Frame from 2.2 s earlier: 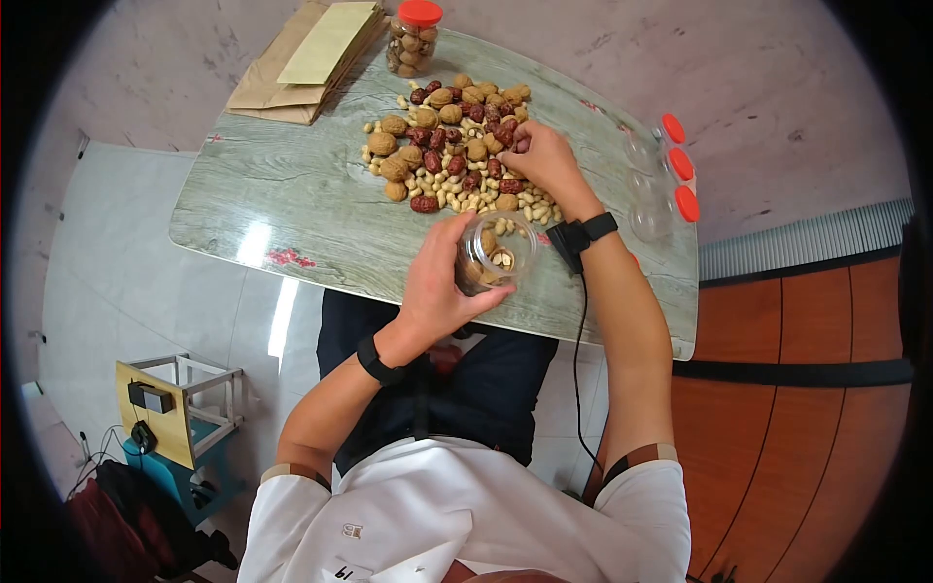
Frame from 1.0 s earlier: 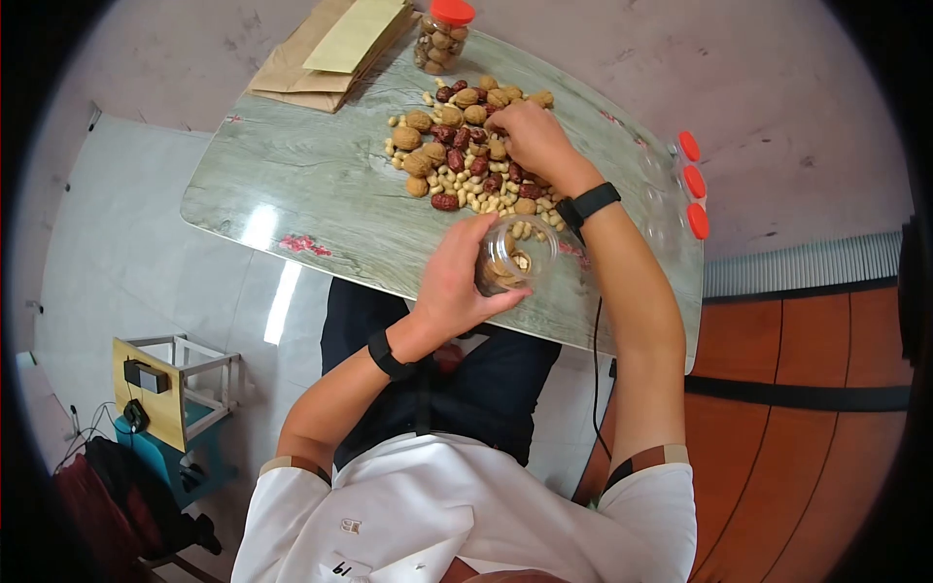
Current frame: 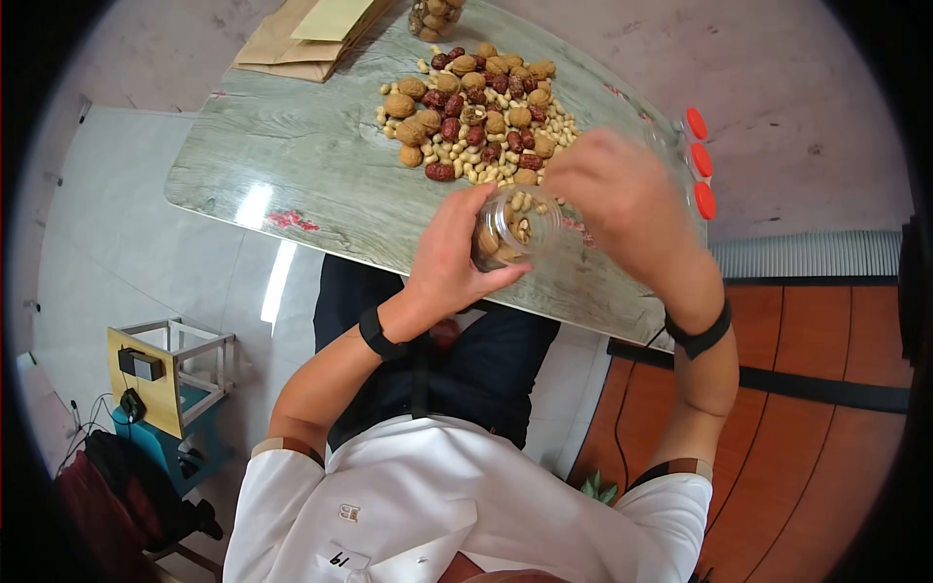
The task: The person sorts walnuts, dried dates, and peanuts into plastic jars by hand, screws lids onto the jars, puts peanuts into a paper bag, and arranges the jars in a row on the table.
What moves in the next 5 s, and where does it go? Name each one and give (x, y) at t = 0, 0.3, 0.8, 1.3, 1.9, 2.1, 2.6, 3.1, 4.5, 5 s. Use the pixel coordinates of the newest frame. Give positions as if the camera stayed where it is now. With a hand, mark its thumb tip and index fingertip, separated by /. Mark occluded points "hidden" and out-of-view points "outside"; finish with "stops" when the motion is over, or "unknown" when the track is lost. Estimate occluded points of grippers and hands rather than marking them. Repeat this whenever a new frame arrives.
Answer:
walnut: hidden hidden (476, 106) (532, 137) hidden hidden hidden hidden hidden hidden
walnut: (427, 121) (427, 121) (427, 121) (427, 121) (427, 121) (426, 121) (527, 145) (521, 216) hidden hidden
walnut: (399, 105) (399, 105) (399, 105) (399, 105) (399, 105) (399, 105) (399, 105) (399, 105) (544, 209) (563, 220)
left hand: (519, 267)/(494, 183) (521, 267)/(496, 183) (520, 267)/(495, 184) (523, 265)/(498, 184) (520, 266)/(494, 183) (521, 266)/(496, 184) (522, 267)/(497, 182) (491, 253)/(441, 146) (509, 214)/(548, 186) (532, 247)/(527, 190)
right hand: (569, 206)/(560, 195) (483, 111)/(467, 90) (481, 118)/(472, 100) (546, 144)/(531, 124) (475, 111)/(465, 94) (435, 127)/(421, 108) (536, 165)/(539, 123) (583, 220)/(591, 202) (580, 242)/(578, 238) (582, 244)/(578, 238)

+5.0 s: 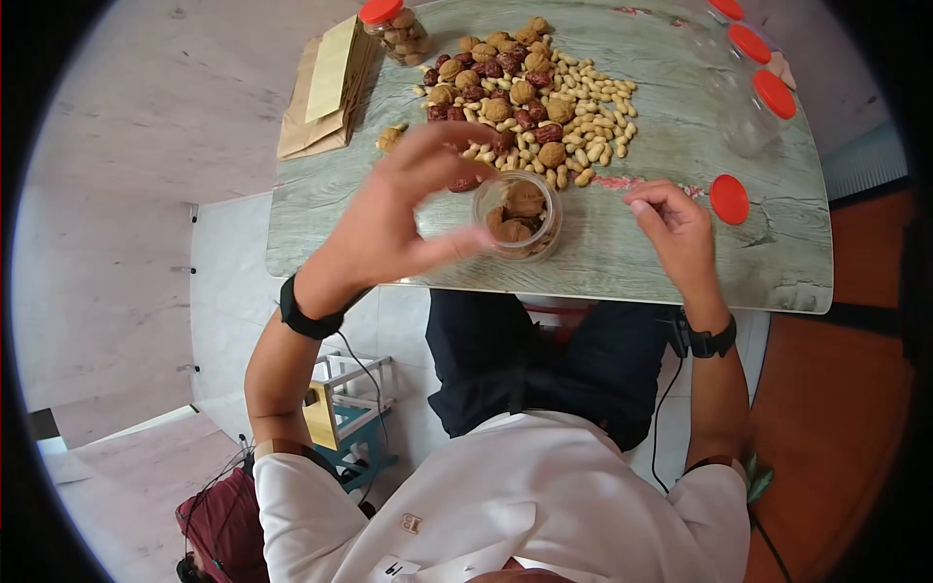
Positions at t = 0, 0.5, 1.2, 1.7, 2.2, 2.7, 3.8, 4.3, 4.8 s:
walnut: hidden (418, 160) (500, 223) hidden hidden hidden hidden hidden hidden
walnut: (389, 138) (389, 138) (389, 138) (389, 138) (391, 139) (501, 212) (488, 213) stops
left hand: (495, 248)/(483, 186) (416, 177)/(416, 146) (519, 267)/(514, 198) (397, 141)/(392, 104) (395, 152)/(389, 130) (476, 236)/(513, 186) (467, 213)/(459, 140) (431, 192)/(432, 172) (435, 208)/(419, 167)

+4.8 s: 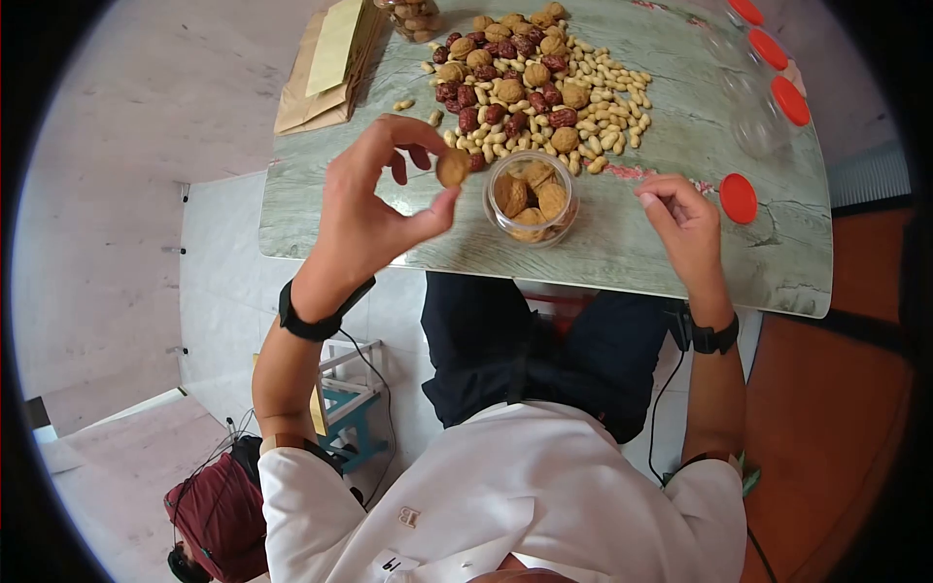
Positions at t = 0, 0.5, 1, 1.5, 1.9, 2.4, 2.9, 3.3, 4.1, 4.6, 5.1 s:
small walnut: (452, 166) (531, 162) (536, 162) hidden hidden hidden hidden hidden hidden hidden hidden
walnut: (450, 73) (450, 73) (450, 73) (450, 73) (450, 73) (461, 64) (506, 199) (512, 209) (551, 202) (534, 208) (548, 208)
walnut: (509, 90) (509, 90) (509, 90) (509, 90) (509, 90) (509, 90) (509, 90) (509, 90) (508, 91) (512, 79) (503, 178)
left hand: (448, 186)/(435, 141) (520, 176)/(536, 144) (564, 254)/(506, 113) (559, 240)/(502, 145) (558, 242)/(499, 154) (558, 242)/(499, 158) (556, 242)/(496, 162) stops
right hand: (643, 197)/(642, 194) (644, 198)/(641, 192) (644, 198)/(642, 191) (602, 77)/(596, 64) (470, 52)/(459, 40) (469, 71)/(448, 60) (530, 195)/(515, 169) (534, 206)/(517, 185) (522, 96)/(499, 83) (510, 84)/(505, 69) (518, 192)/(497, 171)

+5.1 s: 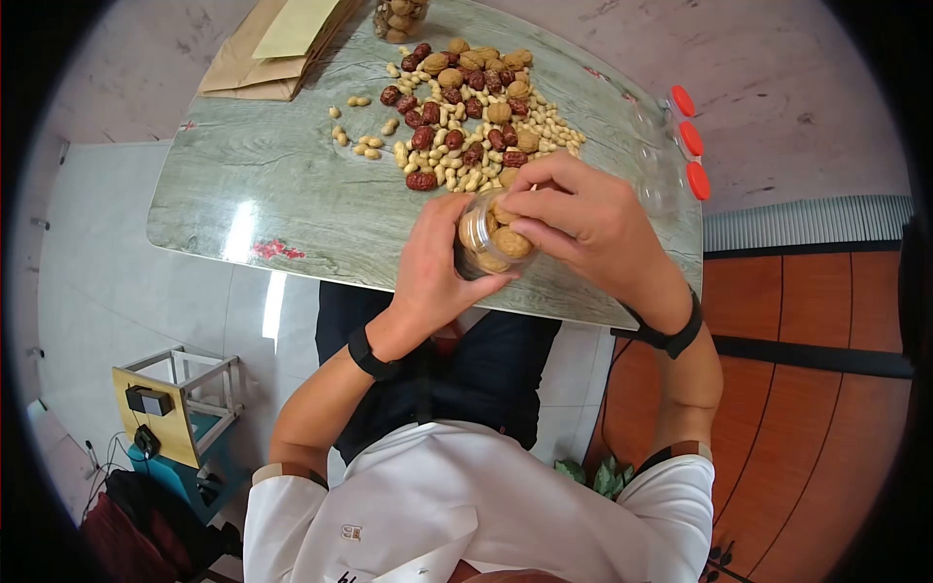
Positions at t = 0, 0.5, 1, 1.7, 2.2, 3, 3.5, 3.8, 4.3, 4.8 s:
clear plastic jar: (494, 235) (497, 237) (501, 239) (497, 237) (498, 240) (501, 240) (501, 241) (512, 267) stops
red jar lid: (634, 242) (634, 242) (634, 242) (634, 242) (634, 242) (634, 242) (632, 247) (634, 252) (613, 262) (615, 203)
walnut: (512, 240) (513, 240) (517, 243) (514, 240) (513, 242) (511, 244) (513, 247) (519, 278) stops
walnut: (506, 210) (503, 211) (510, 214) (507, 212) (507, 212) (507, 213) (508, 216) (516, 247) stops
left hand: (509, 273)/(475, 195) (511, 276)/(476, 197) (512, 280)/(478, 199) (510, 273)/(481, 202) (505, 272)/(481, 203) (512, 279)/(482, 200) (513, 282)/(478, 197) (517, 309)/(494, 219) stops
right hand: (522, 227)/(516, 205) (530, 225)/(519, 210) (540, 229)/(531, 213) (471, 274)/(494, 126) (475, 259)/(474, 131) (622, 246)/(632, 199) (628, 259)/(625, 226) (636, 269)/(629, 234) (603, 299)/(637, 258) (605, 209)/(625, 202)

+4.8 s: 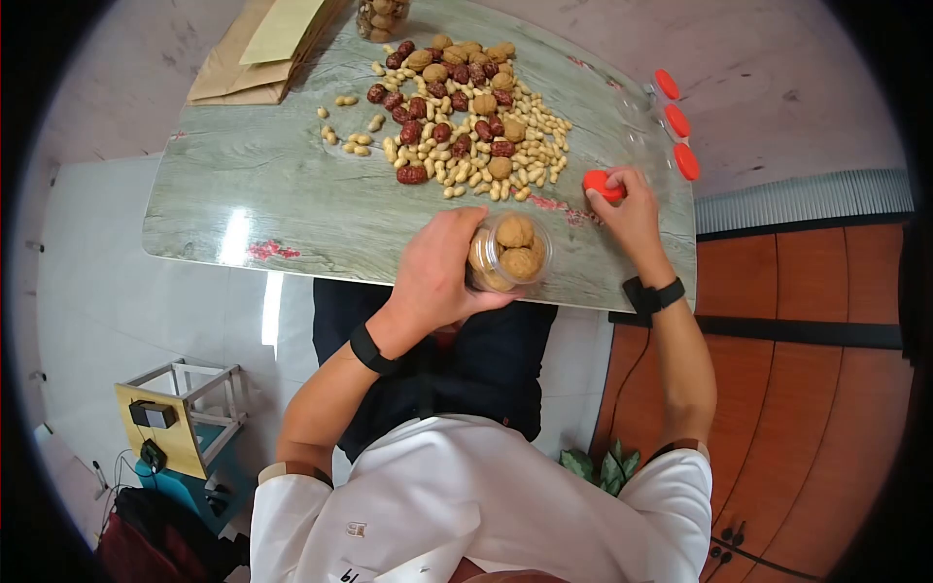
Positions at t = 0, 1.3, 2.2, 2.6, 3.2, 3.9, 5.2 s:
red jar lid: (604, 187) (578, 186) (578, 186) (578, 186) (578, 186) (578, 186) (506, 245)
small walnut: (500, 168) (500, 168) (491, 169) (513, 147) (513, 228) (513, 228) hidden
right hand: (594, 193)/(614, 185) (536, 241)/(526, 227) (497, 179)/(492, 167) (512, 150)/(510, 147) (529, 242)/(537, 224) (593, 215)/(601, 178) (536, 281)/(505, 219)

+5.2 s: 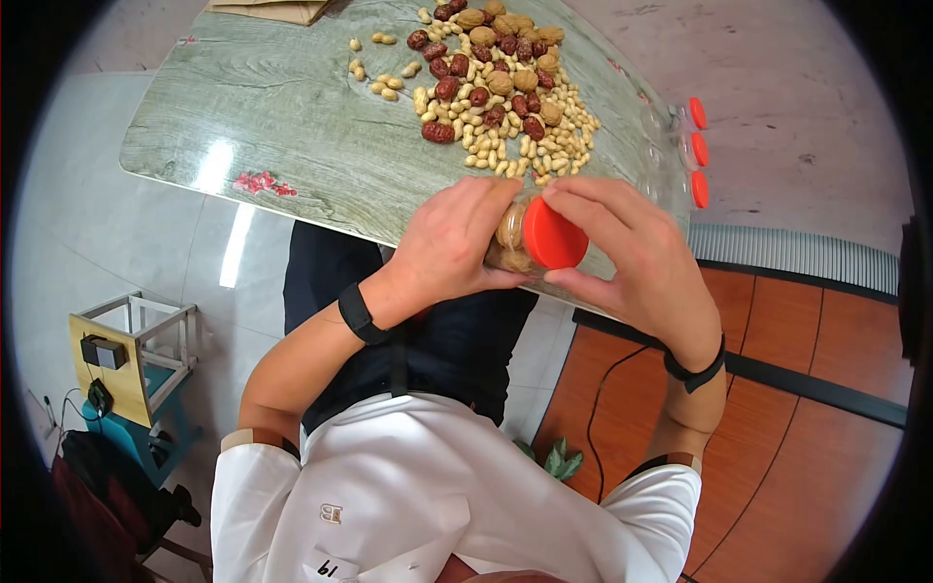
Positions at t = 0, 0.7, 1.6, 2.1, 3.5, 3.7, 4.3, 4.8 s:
clear plastic jar: (522, 235) (520, 235) (516, 236) (510, 210) outside stops
red jar lid: (555, 232) (558, 232) (556, 234) (537, 183) outside stops
pile of walnuts, dates and peanuts: (500, 90) (500, 90) (500, 90) (500, 90) (500, 90) (500, 90) (484, 102) (487, 109)
left hand: (519, 272)/(522, 182) (521, 268)/(521, 181) (518, 271)/(520, 183) (518, 257)/(502, 154) (513, 247)/(510, 212) (507, 211)/(515, 168) (491, 24)/(479, 1) (487, 50)/(484, 30)
right hand: (562, 275)/(554, 204) (561, 272)/(564, 188) (557, 281)/(555, 196) (510, 253)/(554, 130) outside (550, 8)/(544, 13) (522, 32)/(510, 20) (544, 51)/(526, 36)

